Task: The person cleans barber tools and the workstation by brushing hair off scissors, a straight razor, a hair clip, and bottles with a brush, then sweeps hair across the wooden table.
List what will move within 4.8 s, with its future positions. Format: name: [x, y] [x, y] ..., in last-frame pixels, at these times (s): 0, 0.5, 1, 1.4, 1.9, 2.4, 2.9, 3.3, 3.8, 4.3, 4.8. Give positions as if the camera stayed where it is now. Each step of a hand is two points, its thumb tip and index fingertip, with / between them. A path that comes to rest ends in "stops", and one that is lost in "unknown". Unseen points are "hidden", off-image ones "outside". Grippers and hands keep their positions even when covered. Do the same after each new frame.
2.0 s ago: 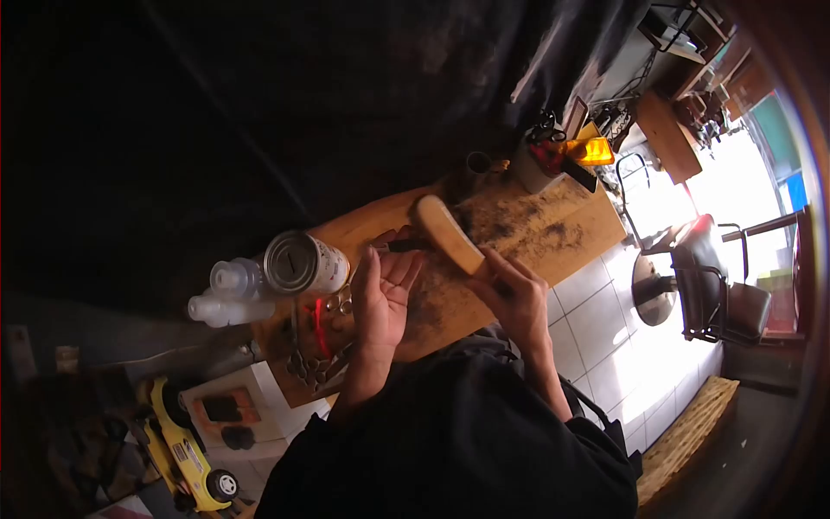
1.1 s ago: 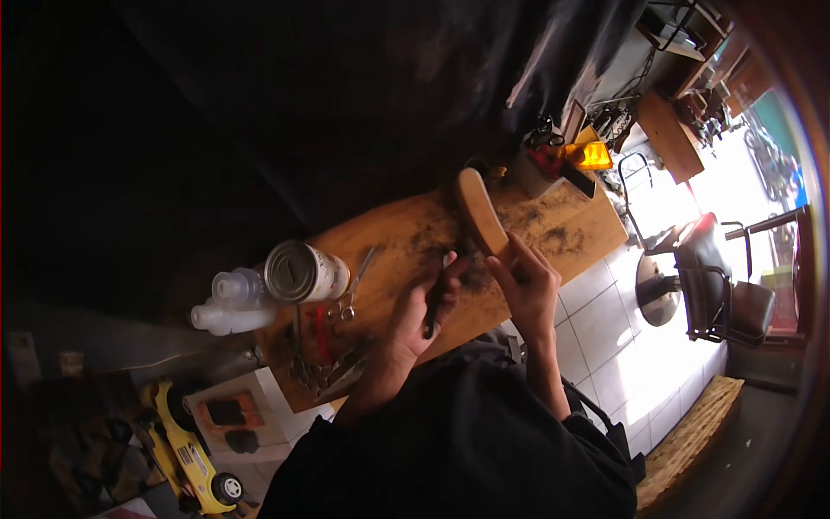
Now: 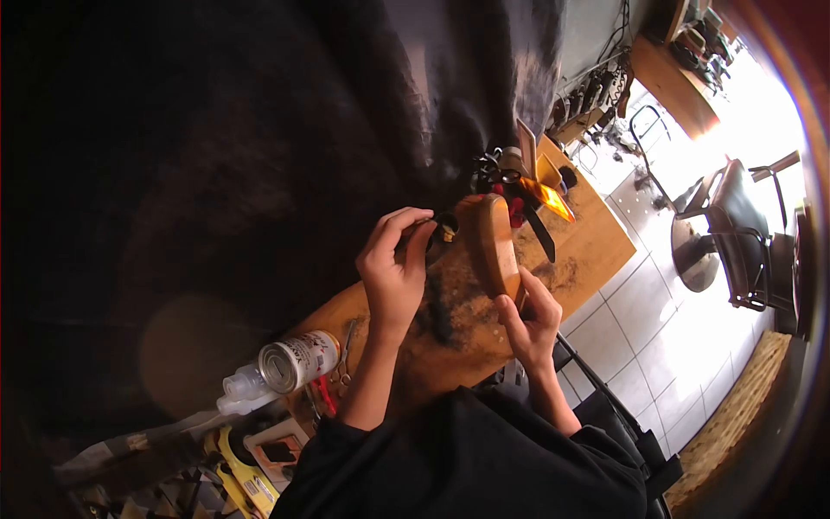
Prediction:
wooden hair brush: [498, 253] [496, 259] [503, 268] [504, 288] [407, 353] [390, 364] [391, 348] [395, 345] [401, 341] [387, 384] [367, 436]
silver barber scissors: [344, 356] [344, 356] [344, 356] [344, 356] [344, 356] [332, 346] [337, 339] [364, 323] [385, 382] [355, 378] [344, 413]
left hand: [427, 223]/[425, 212] [423, 218]/[425, 205] [426, 234]/[434, 222] [407, 277]/[410, 262] [363, 365]/[348, 357] [359, 365]/[346, 351] [355, 351]/[352, 351] [372, 340]/[363, 338] [374, 366]/[392, 344] [354, 392]/[373, 374] [334, 420]/[350, 408]
right hand: [494, 298]/[511, 270] [493, 305]/[511, 277] [498, 319]/[515, 291] [499, 337]/[516, 309] [424, 396]/[435, 367] [414, 402]/[421, 375] [413, 388]/[422, 358] [417, 386]/[428, 357] [432, 375]/[433, 346] [419, 409]/[414, 378] [396, 452]/[380, 427]

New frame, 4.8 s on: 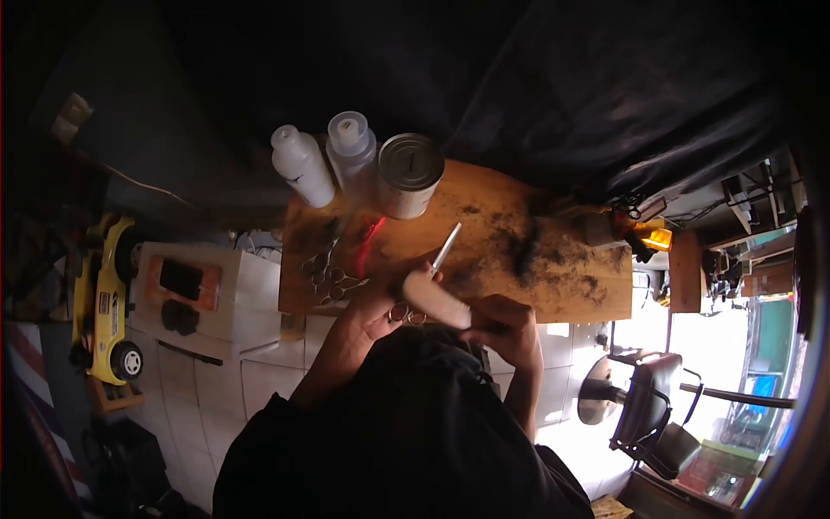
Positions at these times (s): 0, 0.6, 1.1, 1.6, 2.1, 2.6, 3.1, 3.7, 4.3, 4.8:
wooden hair brush: [438, 301] [429, 291] [431, 319] [492, 288] [530, 236] [558, 212] [569, 212] [595, 238] [535, 234] [530, 235]
silver barber scissors: [437, 261] [403, 300] [443, 262] [486, 244] [511, 250] [519, 246] [511, 243] [526, 255] [513, 240] [514, 240]
left hand: [422, 260]/[432, 263] [404, 282]/[418, 283] [434, 257]/[460, 252] [468, 246]/[484, 237] [461, 219]/[508, 227] [511, 259]/[515, 238] [502, 257]/[505, 244] [503, 257]/[520, 251] [502, 257]/[507, 237] [502, 243]/[508, 236]
right hand: [464, 335]/[472, 297] [446, 333]/[460, 300] [461, 344]/[469, 307] [513, 324]/[522, 290] [539, 284]/[547, 255] [555, 257]/[571, 231] [565, 247]/[571, 240] [556, 260]/[553, 255] [550, 259]/[560, 254] [543, 267]/[558, 251]

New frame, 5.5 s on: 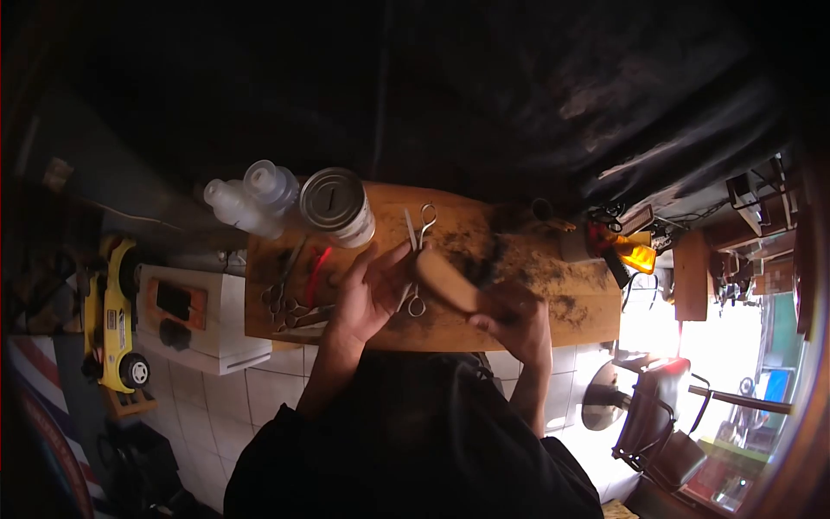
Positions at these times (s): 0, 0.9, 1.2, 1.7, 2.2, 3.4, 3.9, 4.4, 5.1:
wooden hair brush: [449, 283] [494, 253] [454, 298] [452, 295] [461, 270] [421, 342] [472, 256] [476, 248] [452, 263]
silver barber scissors: [418, 256] [442, 282] [437, 268] [438, 268] [426, 279] [410, 269] [427, 282] [430, 292] [418, 292]
left hand: [369, 242]/[416, 242] [440, 304]/[447, 280] [442, 294]/[448, 267] [437, 296]/[449, 270] [395, 252]/[434, 261] [357, 234]/[418, 243] [373, 242]/[439, 256] [416, 269]/[445, 266] [379, 245]/[449, 257]
right hand: [467, 320]/[483, 294] [500, 293]/[522, 279] [475, 333]/[492, 304] [482, 318]/[498, 292] [480, 309]/[495, 288] [457, 358]/[460, 333] [481, 302]/[500, 281] [486, 290]/[504, 269] [468, 302]/[487, 278]

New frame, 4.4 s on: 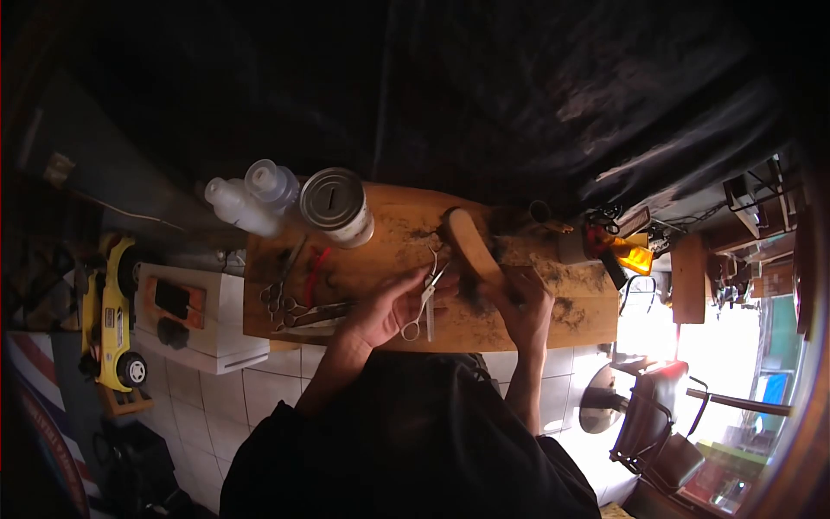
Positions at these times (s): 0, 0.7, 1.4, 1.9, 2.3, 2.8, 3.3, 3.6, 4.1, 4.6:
wooden hair brush: [475, 249] [451, 263] [464, 246] [446, 291] [470, 278] [500, 290] [538, 270] [584, 265] [593, 268] [585, 279]
silver barber scissors: [428, 292] [417, 293] [419, 290] [406, 257] [431, 271] [478, 250] [489, 292] [514, 281] [522, 256] [536, 212]
left hand: [414, 269]/[443, 266] [378, 245]/[447, 258] [374, 245]/[448, 258] [404, 248]/[422, 229] [425, 256]/[441, 229] [490, 299]/[483, 262] [509, 279]/[505, 251] [538, 262]/[540, 247] [553, 243]/[541, 224] [545, 275]/[540, 240]
right hand: [483, 290]/[502, 270] [466, 302]/[485, 278] [469, 290]/[487, 269] [462, 341]/[475, 317] [449, 333]/[449, 293] [488, 322]/[507, 307] [526, 308]/[543, 287] [552, 287]/[553, 271] [558, 290]/[564, 269] [541, 301]/[547, 289]

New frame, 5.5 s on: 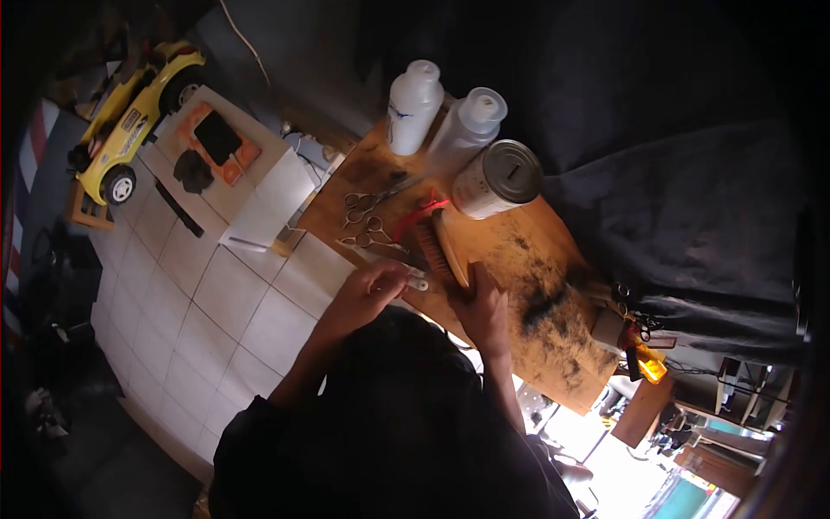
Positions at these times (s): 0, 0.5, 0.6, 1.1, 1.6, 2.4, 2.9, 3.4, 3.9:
wooden hair brush: [445, 253] [426, 247] [429, 241] [498, 260] [569, 301] [594, 317] [581, 297] [590, 330] [595, 334]
silver scissors with finger rest: [386, 243] [386, 243] [386, 243] [411, 254] [464, 275] [487, 281] [497, 280] [512, 307] [522, 299]
left hand: [402, 279]/[406, 280] [393, 268]/[395, 273] [393, 267]/[397, 271] [388, 265]/[404, 257] [416, 257]/[430, 257] [485, 262]/[486, 275] [488, 240]/[486, 267] [527, 262]/[527, 283] [548, 310]/[558, 301]
right hand: [448, 285]/[469, 279] [437, 270]/[449, 259] [434, 270]/[449, 263] [451, 279]/[461, 274] [514, 312]/[516, 308] [557, 332]/[568, 330] [556, 323]/[580, 322] [551, 341]/[555, 336] [560, 335]/[556, 335]

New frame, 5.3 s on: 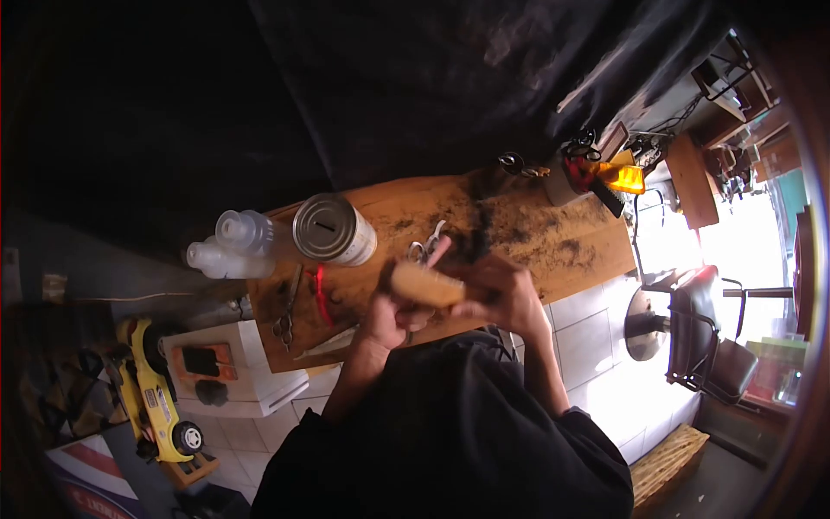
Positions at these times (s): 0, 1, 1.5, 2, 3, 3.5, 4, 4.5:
wooden hair brush: [431, 285] [441, 280] [454, 266] [460, 242] [512, 228] [541, 228] [553, 224] [482, 246]
silver scissors with finger rest: [425, 253] [420, 256] [422, 274] [422, 279] [441, 283] [454, 301] [458, 309] [424, 265]
left hand: [383, 257]/[444, 252] [402, 249]/[433, 237] [393, 238]/[438, 221] [398, 242]/[435, 234] [447, 270]/[459, 265] [396, 268]/[438, 286] [417, 289]/[456, 307] [432, 294]/[440, 271]
right hand: [455, 313]/[467, 281] [461, 311]/[475, 283] [477, 304]/[487, 278] [470, 291]/[485, 259] [468, 264]/[471, 250] [499, 264]/[503, 252] [506, 260]/[502, 252] [493, 276]/[496, 268]

